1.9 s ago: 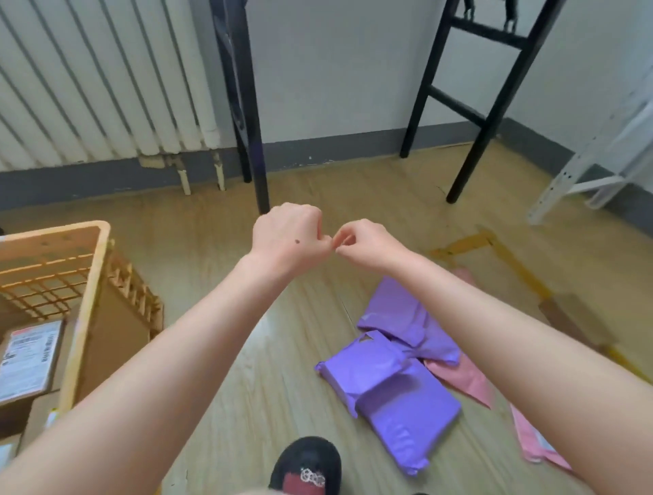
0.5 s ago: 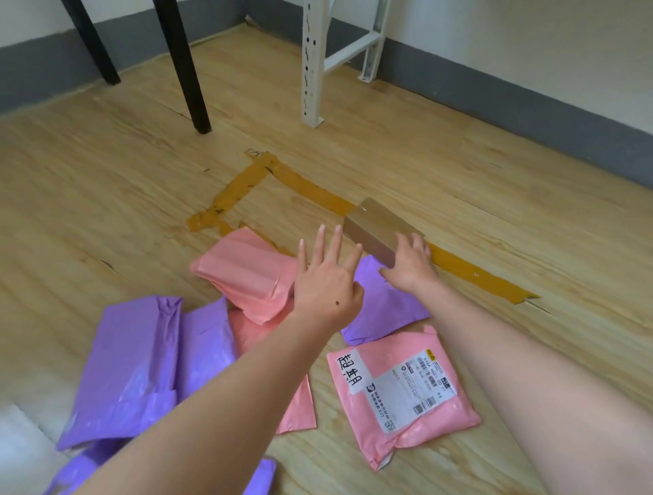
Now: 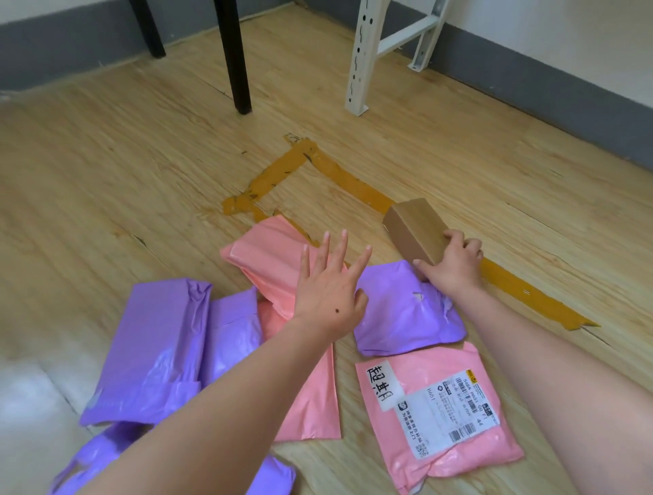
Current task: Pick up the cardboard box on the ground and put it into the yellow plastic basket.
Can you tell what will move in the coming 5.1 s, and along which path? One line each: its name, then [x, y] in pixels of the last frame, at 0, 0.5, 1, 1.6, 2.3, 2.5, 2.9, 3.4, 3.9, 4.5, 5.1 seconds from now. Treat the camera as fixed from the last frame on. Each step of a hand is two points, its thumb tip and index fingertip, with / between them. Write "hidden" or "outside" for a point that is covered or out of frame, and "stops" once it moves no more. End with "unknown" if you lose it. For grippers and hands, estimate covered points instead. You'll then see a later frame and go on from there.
small cardboard box: [419, 231] [280, 190] hidden hidden hidden hidden hidden hidden hidden hidden hidden
left hand: [360, 286]/[369, 240] [258, 190]/[254, 181] unknown
right hand: [412, 260]/[447, 233] [322, 215]/[294, 228] unknown

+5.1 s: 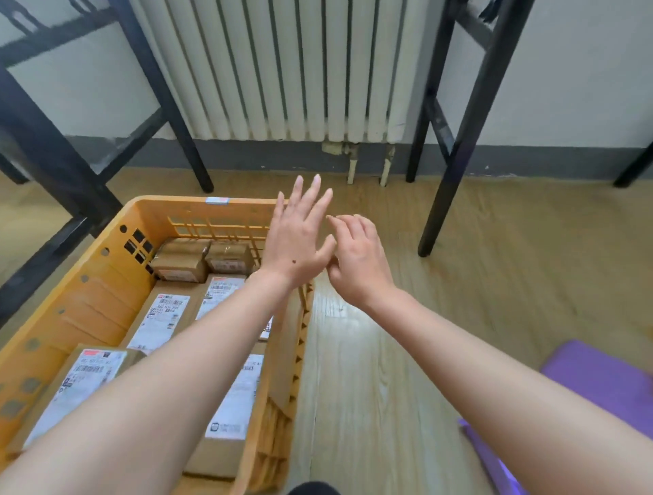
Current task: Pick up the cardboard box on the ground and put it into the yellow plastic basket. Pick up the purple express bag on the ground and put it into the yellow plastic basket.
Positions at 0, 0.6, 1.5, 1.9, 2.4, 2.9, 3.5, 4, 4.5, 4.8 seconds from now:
purple express bag with red-logo label: [490, 461] [490, 461] [543, 453] [507, 390] [475, 370] [485, 360] [420, 265] [254, 232] [187, 282] [216, 320]
purple express bag with plain label: [597, 380] [597, 380] [597, 380] [597, 380] [588, 378] [588, 379] [523, 335] [383, 224] [255, 213] [237, 242]
left hand: [332, 231]/[329, 189] [499, 276]/[515, 238] [524, 491]/[530, 413] [513, 402]/[489, 381] [457, 352]/[444, 355] [484, 368]/[454, 356] [414, 274]/[388, 257] [247, 245]/[230, 239] [176, 280]/[166, 287] [206, 317]/[197, 323]
right hand: [331, 254]/[331, 218] [492, 301]/[500, 275] [570, 429]/[567, 425] [608, 425]/[620, 419] [568, 400]/[604, 424] [561, 407]/[572, 406] [528, 335]/[524, 323] [397, 215]/[394, 216] [261, 203]/[259, 199] [247, 231]/[240, 224]

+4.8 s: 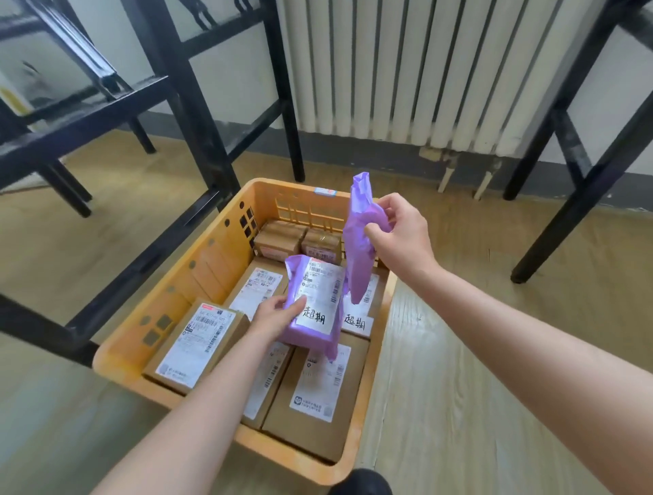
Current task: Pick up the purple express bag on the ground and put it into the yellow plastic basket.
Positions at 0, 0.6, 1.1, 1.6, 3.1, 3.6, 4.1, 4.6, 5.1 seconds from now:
purple express bag with red-logo label: [315, 303] [326, 371] [325, 393] stops
purple express bag with plain label: [360, 235] [348, 288] [344, 290] [348, 293] [351, 303] [350, 299] [373, 288] stops
left hand: [308, 298]/[295, 301] [315, 384]/[317, 370] [308, 415]/[301, 391] [368, 348]/[328, 281] [332, 323]/[334, 340] [360, 321]/[363, 296] [354, 276]/[355, 264] [563, 247]/[567, 249] outside
right hand: [373, 227]/[370, 219] [356, 270]/[353, 261] [351, 269]/[349, 260] [348, 255]/[347, 245] [367, 251]/[369, 229] [378, 267]/[369, 253] [396, 261]/[389, 244] [560, 292]/[545, 286] outside

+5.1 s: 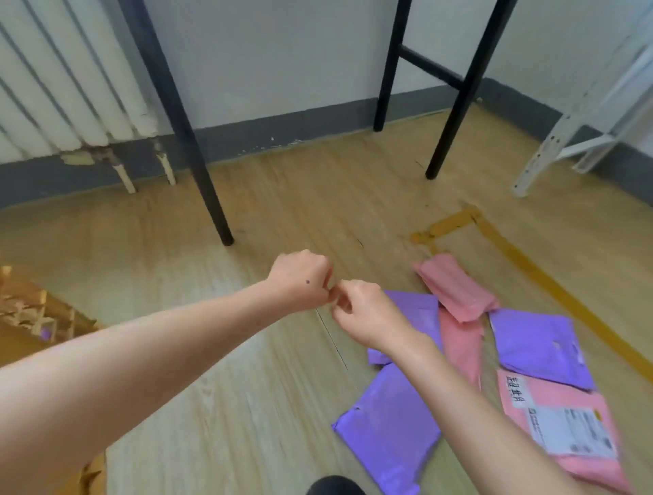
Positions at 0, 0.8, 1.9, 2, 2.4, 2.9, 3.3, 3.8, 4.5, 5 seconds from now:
purple express bag with yellow-logo label: [390, 427] [394, 439] [152, 296] [125, 301] [72, 301] outside outside outside outside outside
left hand: [332, 285]/[324, 285] [369, 425]/[355, 396] [154, 271]/[142, 276] [127, 267]/[121, 286] [31, 288]/[47, 288] outside outside outside outside outside
right hand: [337, 305]/[328, 303] [384, 417]/[364, 380] [222, 267]/[177, 250] [189, 264]/[151, 256] [122, 259]/[102, 260] [22, 256]/[15, 227] outside outside outside outside

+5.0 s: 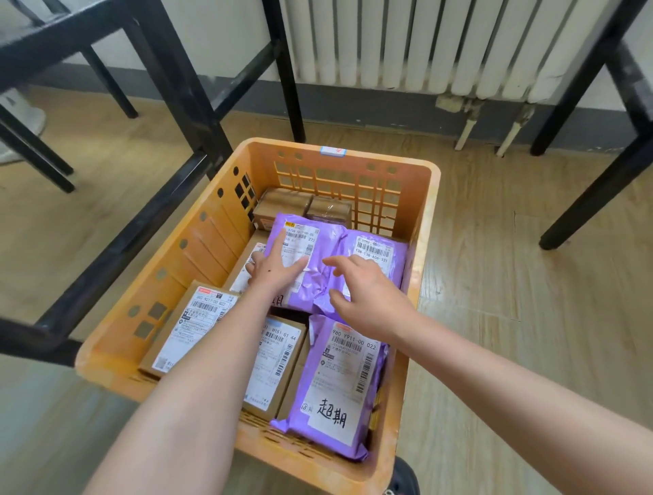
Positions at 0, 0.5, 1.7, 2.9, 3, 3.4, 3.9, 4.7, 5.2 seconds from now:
purple express bag with yellow-logo label: [302, 262] [302, 270] [287, 257] stops
purple express bag with yellow-logo label: outside outside outside outside outside outside [649, 278] [430, 169] [271, 261]
left hand: [305, 259]/[281, 232] [299, 267]/[286, 249] outside outside outside outside [620, 280]/[618, 284] [374, 190]/[366, 197] [231, 272]/[217, 275]
right hand: [332, 285]/[324, 254] [332, 286]/[323, 256] outside outside outside outside outside [485, 186]/[495, 191] [333, 265]/[338, 276]

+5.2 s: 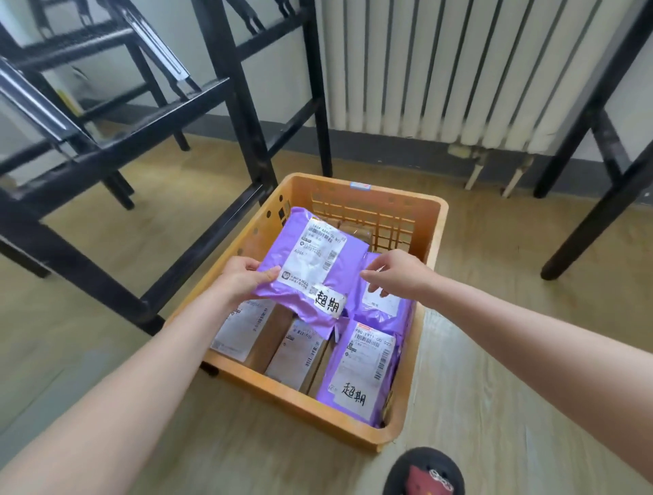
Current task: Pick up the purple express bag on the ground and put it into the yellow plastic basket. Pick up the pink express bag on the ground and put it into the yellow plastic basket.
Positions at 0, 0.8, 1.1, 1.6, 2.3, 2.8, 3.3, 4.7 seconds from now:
purple express bag with yellow-logo label: [311, 267] [312, 281] [357, 276] [379, 284] [414, 283] stops
left hand: [282, 272]/[271, 274] [280, 287]/[268, 290] [328, 277]/[312, 278] [351, 286]/[335, 286] [458, 224]/[448, 241] outside outside outside
right hand: [363, 270]/[365, 280] [383, 274]/[381, 267] [419, 260]/[411, 255] [432, 266]/[415, 263] [494, 245]/[477, 249] outside outside outside

